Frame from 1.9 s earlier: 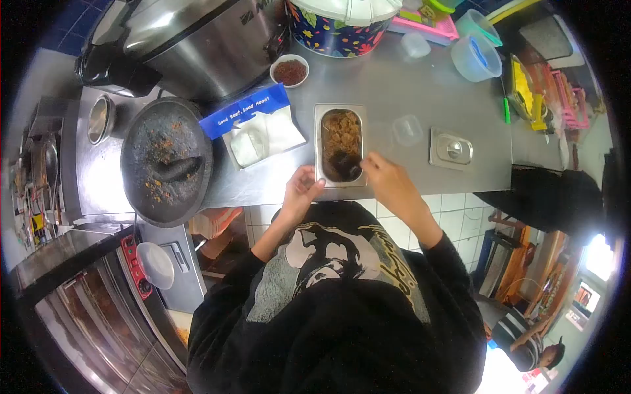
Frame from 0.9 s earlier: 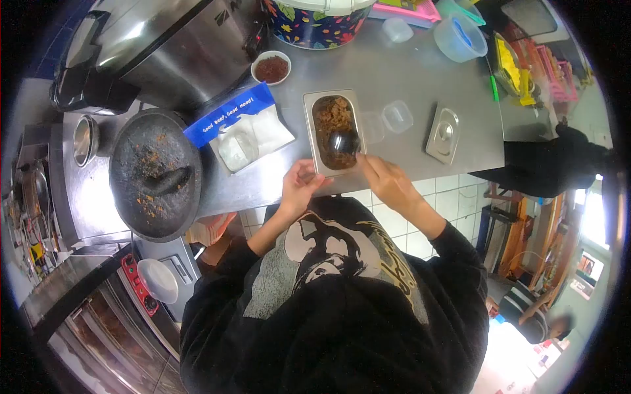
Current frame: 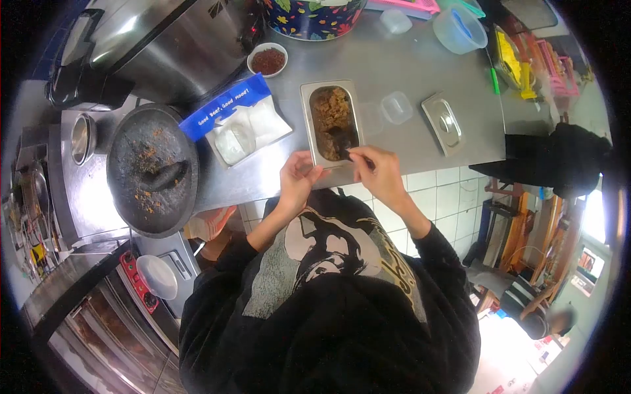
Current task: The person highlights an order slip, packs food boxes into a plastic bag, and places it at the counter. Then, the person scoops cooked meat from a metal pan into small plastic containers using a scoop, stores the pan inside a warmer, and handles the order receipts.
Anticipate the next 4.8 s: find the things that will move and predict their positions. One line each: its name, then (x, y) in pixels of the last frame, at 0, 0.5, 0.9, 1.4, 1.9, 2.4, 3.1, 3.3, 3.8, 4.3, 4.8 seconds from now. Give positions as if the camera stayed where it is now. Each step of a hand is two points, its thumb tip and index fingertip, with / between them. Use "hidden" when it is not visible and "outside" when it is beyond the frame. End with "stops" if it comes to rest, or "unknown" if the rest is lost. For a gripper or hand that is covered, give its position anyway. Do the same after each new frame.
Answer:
black measuring scoop: (341, 140) (332, 142) (342, 142) (336, 134) (346, 134) (354, 131) (359, 126) (366, 123) (383, 117) (349, 108) (363, 94)
small clear plastic container: hidden hidden hidden hidden hidden (257, 122) (248, 134) (274, 140) (334, 120) (337, 116) (339, 108)
left hand: (320, 166)/(314, 155) (322, 166)/(319, 154) (321, 165)/(317, 154) (322, 166)/(318, 154) (319, 167)/(315, 155) (260, 138)/(244, 108) (261, 150)/(233, 127) (287, 160)/(249, 124) (332, 145)/(320, 95) (349, 137)/(319, 92) (348, 130)/(313, 89)
right hand: (351, 158)/(350, 156) (343, 159)/(341, 158) (371, 146)/(364, 147) (352, 149)/(346, 147) (374, 145)/(367, 146) (386, 143)/(377, 141) (392, 138)/(383, 136) (404, 130)/(395, 130) (425, 106)/(417, 110) (379, 148)/(373, 128) (402, 142)/(394, 122)

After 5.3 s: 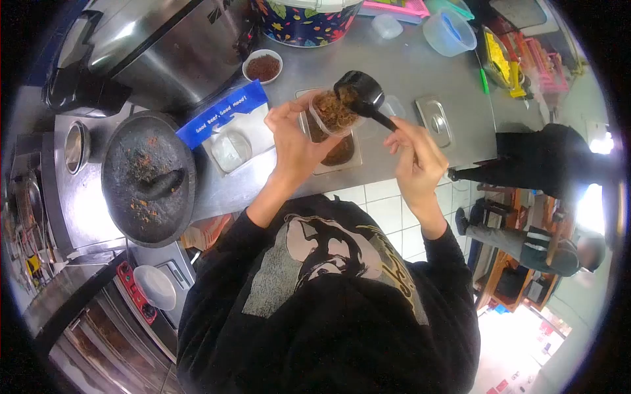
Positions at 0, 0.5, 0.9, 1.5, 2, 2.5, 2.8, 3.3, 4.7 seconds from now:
rectangular steel pan of meat: (331, 138) (331, 138) (331, 138) (331, 138) (331, 138) (328, 127) (331, 126) stops
black measuring scoop: (361, 94) (344, 107) (350, 99) (360, 118) (345, 106) (335, 125) (334, 129) (336, 139) (338, 144)
small clear plastic container: (333, 111) (325, 120) (281, 129) (254, 130) (257, 130) stops
left hand: (341, 131)/(302, 107) (336, 140)/(297, 122) (295, 146)/(248, 139) (259, 144)/(236, 120) (259, 151)/(242, 123) (317, 176)/(314, 165) (317, 172)/(316, 166) stops
right hand: (401, 139)/(394, 119) (387, 134)/(380, 121) (392, 121)/(379, 115) (396, 136)/(387, 132) (369, 136)/(368, 123) (357, 155)/(352, 140) (355, 159)/(348, 147) (360, 162)/(353, 150) (359, 159)/(354, 149)

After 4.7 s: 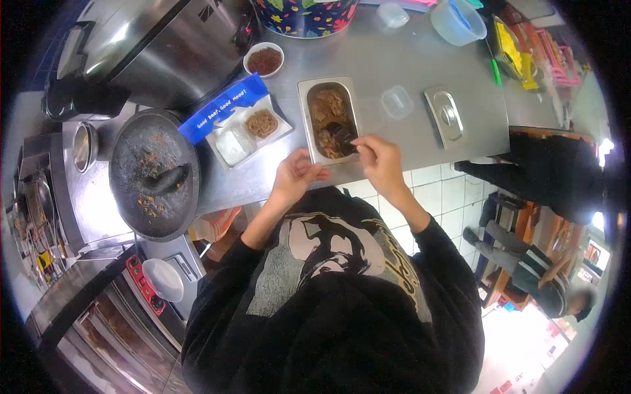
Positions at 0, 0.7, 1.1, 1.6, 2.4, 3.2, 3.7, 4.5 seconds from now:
rectangular steel pan of meat: (329, 120) (334, 120) (334, 120) (335, 120) (332, 118) (336, 119) (332, 119) (330, 105)
black measuring scoop: (340, 138) (341, 140) (341, 140) (344, 141) (334, 129) (341, 139) (335, 132) (337, 97)
left hand: (319, 165)/(319, 157) (323, 163)/(322, 156) (323, 163)/(323, 156) (324, 163)/(323, 158) (320, 161)/(320, 153) (324, 164)/(325, 155) (322, 165)/(322, 157) (311, 147)/(310, 139)
right hand: (363, 153)/(357, 143) (362, 146)/(356, 145) (358, 151)/(352, 147) (368, 148)/(362, 146) (356, 150)/(349, 143) (367, 149)/(359, 147) (362, 140)/(355, 138) (373, 113)/(365, 108)

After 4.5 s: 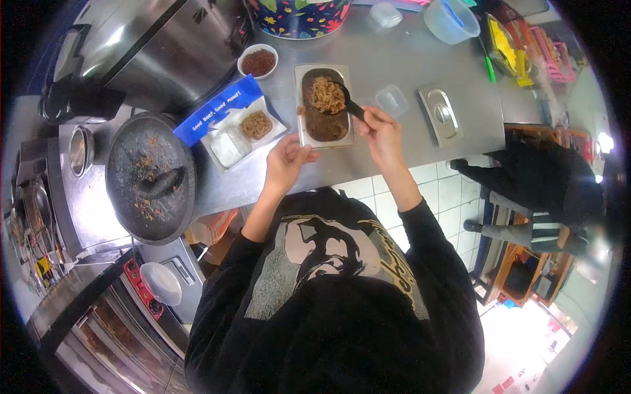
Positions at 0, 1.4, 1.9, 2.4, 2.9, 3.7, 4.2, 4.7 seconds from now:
rectangular steel pan of meat: (324, 105) (322, 84) stops
black measuring scoop: (331, 97) (337, 79) (346, 64) (332, 72) (323, 80) (375, 127) (337, 73) (334, 76)
small clear plastic container: hidden (377, 145) (324, 105) (326, 80) (319, 84) (377, 132) (377, 150) (375, 127)
left hand: (306, 147)/(305, 139) (369, 160)/(356, 147) (323, 124)/(272, 102) (336, 100)/(293, 70) (335, 99)/(279, 90) (376, 143)/(330, 130) (377, 166)/(355, 135) (353, 162)/(330, 136)
right hand: (367, 112)/(359, 107) (369, 85)/(361, 82) (386, 67)/(376, 66) (364, 99)/(359, 84) (378, 120)/(358, 99) (424, 160)/(414, 147) (375, 96)/(367, 84) (365, 109)/(352, 91)

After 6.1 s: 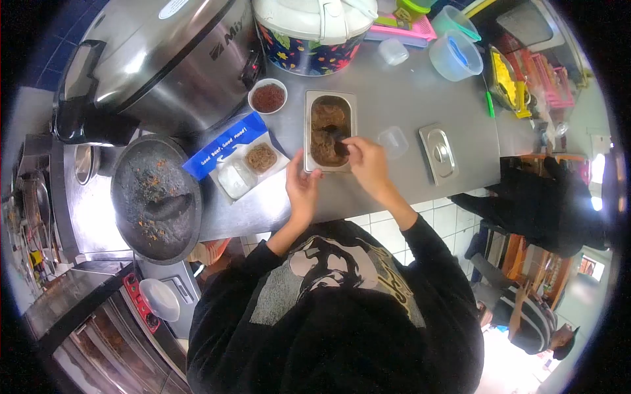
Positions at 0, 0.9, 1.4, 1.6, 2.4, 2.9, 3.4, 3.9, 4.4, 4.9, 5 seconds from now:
rectangular steel pan of meat: (330, 131) (332, 130) (334, 131) (332, 132) (335, 131) (334, 125) (340, 112) stops
black measuring scoop: (335, 141) (329, 143) (327, 145) (337, 147) (339, 147) (344, 125) (358, 102) (421, 132) (405, 142) (405, 135) (409, 134)
left hand: (318, 169)/(301, 151) (321, 170)/(305, 152) (322, 172)/(307, 153) (323, 171)/(306, 153) (325, 170)/(309, 151) (322, 162)/(307, 144) (351, 186)/(327, 164) (369, 192)/(360, 159) (367, 191)/(358, 164) (365, 191)/(354, 165) (366, 191)/(353, 165)
right hand: (352, 153)/(345, 144) (346, 153)/(339, 149) (339, 165)/(332, 160) (359, 158)/(353, 152) (365, 161)/(358, 155) (373, 142)/(367, 136) (391, 118)/(383, 112) (450, 149)/(441, 142) (424, 155)/(422, 148) (416, 169)/(413, 151) (419, 170)/(418, 150)

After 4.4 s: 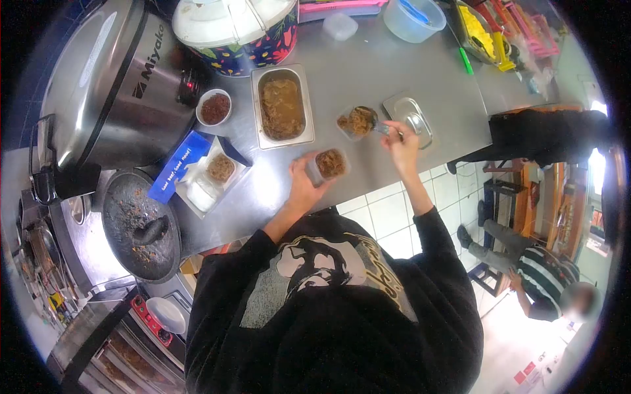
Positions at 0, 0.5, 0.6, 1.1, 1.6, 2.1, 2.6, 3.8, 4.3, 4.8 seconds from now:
rectangular steel pan of meat: (282, 105) (282, 105) (282, 105) (282, 105) (282, 105) (282, 105) (283, 105) (278, 138) (251, 359) outside
black measuring scoop: (364, 120) (360, 113) (364, 110) (356, 120) (272, 116) (274, 123) (283, 111) hidden hidden hidden
steel pan lid: (410, 118) (410, 118) (410, 118) (410, 118) (410, 118) (410, 118) (408, 119) (271, 130) (247, 361) outside
left hand: (332, 181)/(314, 155) (330, 180)/(311, 156) (331, 180)/(310, 156) (329, 179)/(308, 155) (247, 159)/(249, 152) (255, 146)/(260, 141) (273, 143)/(272, 136) (278, 178)/(274, 178) (270, 381)/(275, 374) outside
right hand: (387, 130)/(383, 123) (380, 148)/(370, 129) (384, 148)/(375, 127) (379, 148)/(368, 131) (296, 135)/(283, 117) (291, 138)/(283, 124) (401, 118)/(406, 108) (293, 126)/(302, 130) (249, 363)/(253, 359) outside

